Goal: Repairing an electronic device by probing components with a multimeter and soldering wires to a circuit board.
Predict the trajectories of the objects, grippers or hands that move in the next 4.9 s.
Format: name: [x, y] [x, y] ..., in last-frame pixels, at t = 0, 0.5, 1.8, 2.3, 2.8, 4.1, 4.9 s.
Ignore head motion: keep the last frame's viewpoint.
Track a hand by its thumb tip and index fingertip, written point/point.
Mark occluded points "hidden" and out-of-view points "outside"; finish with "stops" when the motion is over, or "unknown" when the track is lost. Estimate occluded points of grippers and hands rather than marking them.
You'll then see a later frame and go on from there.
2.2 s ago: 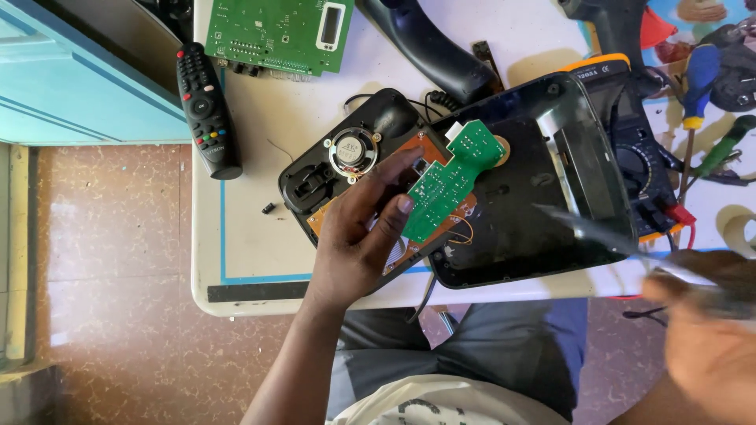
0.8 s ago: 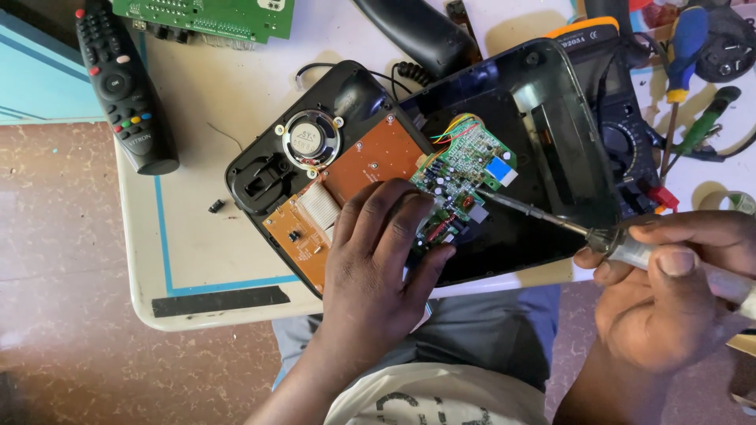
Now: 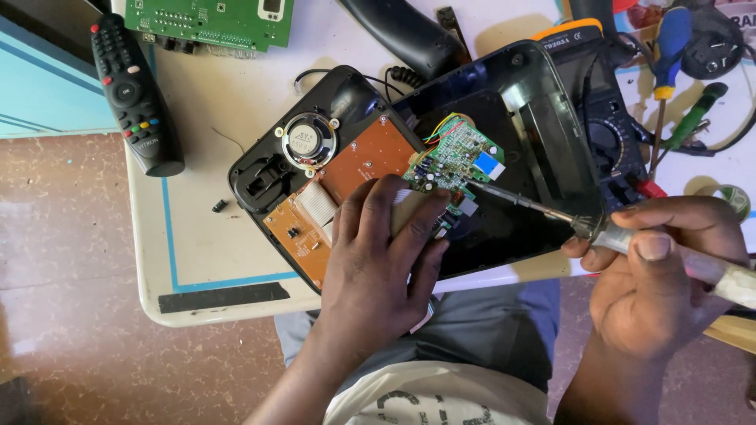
soldering iron: [612, 236] [611, 237] outside outside outside hidden hidden
small green circuit board with blue connector: [452, 171] [454, 171] [457, 188] stops
red multimeter probe lead: [644, 268] [644, 268] [644, 268] [644, 268] [644, 268] [614, 277] [539, 297]
black multimeter probe lead: hidden hidden [618, 231] [618, 231] [618, 231] [585, 303] [625, 275]
left hand: [441, 242]/[442, 196] [441, 242]/[437, 195] [488, 345]/[504, 315] unknown
right hand: [647, 231]/[632, 219] [647, 231]/[635, 220] outside outside outside [650, 243]/[626, 246] [636, 327]/[576, 269]

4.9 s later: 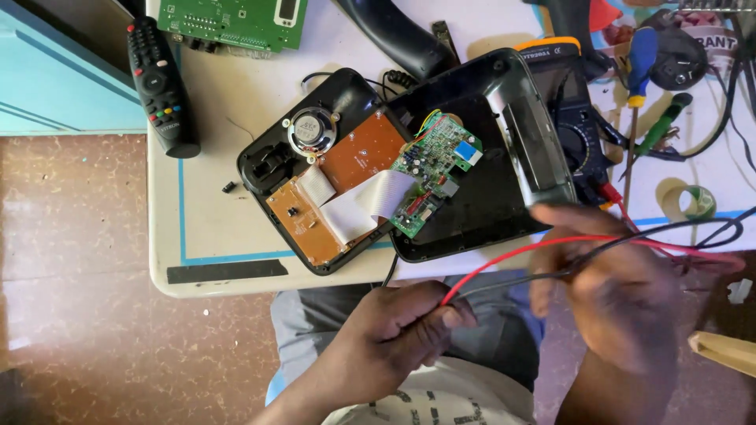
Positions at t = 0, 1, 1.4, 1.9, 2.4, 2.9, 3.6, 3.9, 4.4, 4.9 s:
red multimeter probe lead: [502, 256] [441, 181] [430, 260] [431, 311] [459, 302] [380, 308] [408, 251] stops
black multimeter probe lead: [591, 254] [479, 343] [561, 246] [568, 247] [548, 302] [597, 294] [555, 239] [554, 228] [535, 235] [538, 235]
left hand: [462, 322]/[466, 333] [356, 229]/[396, 214] [414, 263]/[418, 253] [429, 248]/[434, 237] [443, 265]/[443, 267] [417, 262]/[426, 249] [416, 160]/[407, 165] [405, 153]/[410, 166] [400, 155]/[411, 165] [399, 156]/[408, 166]
right hand: [584, 281]/[540, 239] [508, 344]/[487, 348] [499, 252]/[499, 239] [471, 260]/[472, 246] [455, 258]/[441, 244] [502, 220]/[484, 224] [469, 171]/[466, 160] [468, 170]/[474, 159] [452, 168]/[446, 159] [451, 165]/[446, 156]

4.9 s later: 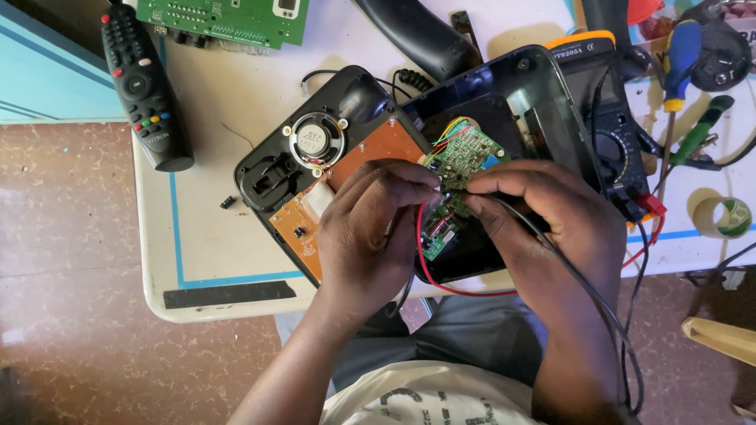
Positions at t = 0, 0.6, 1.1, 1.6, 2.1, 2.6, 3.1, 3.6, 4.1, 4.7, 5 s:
red multimeter probe lead: [423, 267] [424, 267] [429, 267] [425, 274] [432, 276] [432, 277] [432, 276] [435, 276] [436, 278] [434, 272] [433, 267]
black multimeter probe lead: [562, 260] [559, 259] [556, 262] [575, 257] [572, 251] [567, 247] [565, 248] [570, 255] [569, 257] [589, 253] [600, 263]
left hand: [420, 189]/[431, 202] [423, 189]/[432, 202] [421, 193]/[435, 208] [430, 203]/[436, 220] [433, 205]/[441, 224] [437, 206]/[443, 225] [439, 207]/[444, 226] [444, 208]/[445, 227] [442, 209]/[447, 226] [441, 205]/[449, 221] [443, 195]/[450, 211]
right hand: [475, 193]/[471, 185] [475, 192]/[470, 182] [476, 194]/[473, 186] [489, 197]/[492, 193] [491, 195]/[485, 179] [489, 186]/[477, 181] [490, 187]/[478, 183] [491, 190]/[480, 184] [489, 191]/[478, 185] [509, 185]/[498, 182] [536, 224]/[551, 217]

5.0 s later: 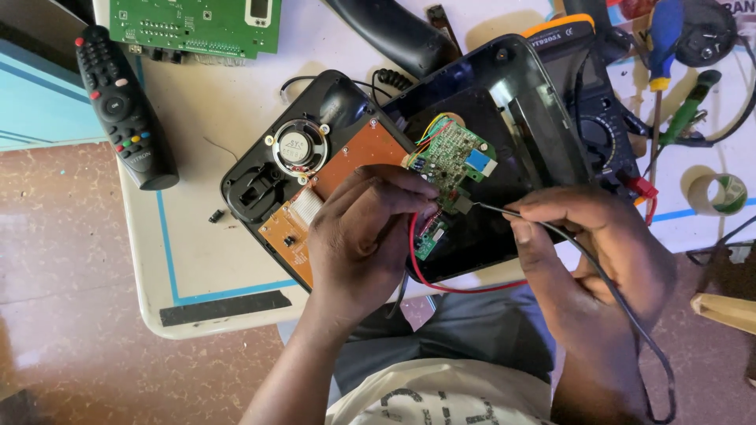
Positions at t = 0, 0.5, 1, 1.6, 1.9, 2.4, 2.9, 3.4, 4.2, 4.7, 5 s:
black multimeter probe lead: [586, 253] [544, 299] [532, 299] [537, 305] [540, 307] [543, 305] [567, 262] [554, 237] stops
left hand: [422, 195]/[430, 212] [419, 195]/[430, 211] [419, 196]/[427, 213] [418, 199]/[428, 214] [417, 202]/[429, 215] [418, 203]/[423, 219] [417, 205]/[423, 224] stops
right hand: [520, 217]/[534, 209] [482, 231]/[479, 231] [466, 227]/[470, 220] [472, 227]/[472, 224] [477, 227]/[473, 222] [476, 223]/[478, 218] [486, 191]/[483, 178] [475, 178]/[467, 174] stops

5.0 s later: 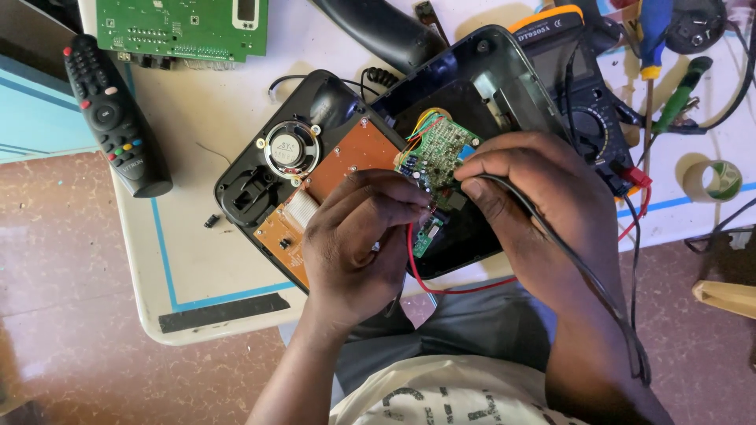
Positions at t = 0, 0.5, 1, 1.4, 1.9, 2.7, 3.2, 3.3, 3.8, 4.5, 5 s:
red multimeter probe lead: [415, 270] [412, 268] [409, 267] [410, 268] [410, 269] [411, 271] [413, 270] [414, 270] [414, 272] [421, 275] [431, 283]
black multimeter probe lead: [553, 234] [552, 265] [528, 283] [518, 288] [516, 292] [517, 293] [544, 280] [562, 266] [562, 238] [542, 236] [540, 236]
left hand: [414, 203]/[421, 222] [410, 199]/[414, 221] [410, 201]/[415, 221] [395, 204]/[418, 222] [391, 211]/[417, 223] [400, 205]/[420, 221] [409, 205]/[423, 223] [410, 206]/[426, 223] [409, 211]/[427, 228] [417, 226]/[430, 237] [430, 247]/[443, 255]
right hand: [468, 177]/[460, 172] [479, 202]/[474, 191] [467, 210]/[471, 200] [466, 213]/[466, 204] [464, 212]/[464, 209] [462, 214]/[462, 211] [479, 205]/[478, 197] [491, 193]/[495, 184] [483, 179]/[481, 170] [467, 176]/[457, 171] [467, 178]/[458, 171]

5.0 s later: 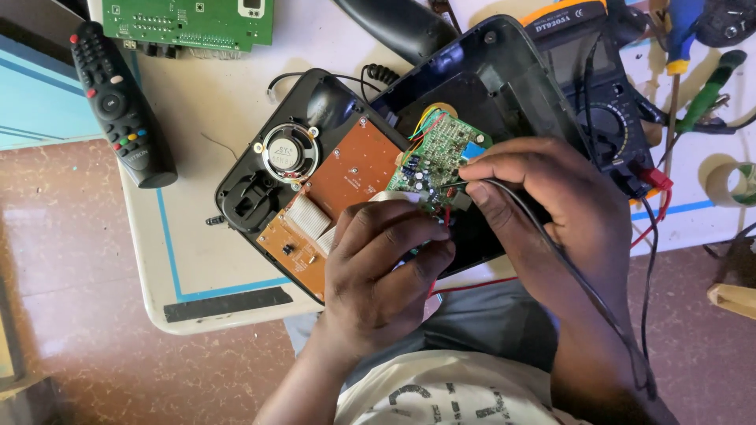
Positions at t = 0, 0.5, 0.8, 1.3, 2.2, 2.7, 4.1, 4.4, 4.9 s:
red multimeter probe lead: [433, 286] [428, 272] [444, 211] [419, 260] [431, 269] [443, 201] stops
black multimeter probe lead: [549, 241] [543, 233] [540, 229] [544, 229] [539, 230] [533, 223] [532, 242] stops
left hand: [434, 249]/[447, 257] [433, 243]/[448, 246] [435, 250]/[447, 249] [422, 224]/[440, 226] [434, 237]/[450, 235] [448, 232]/[449, 234] [438, 239]/[449, 234] stops

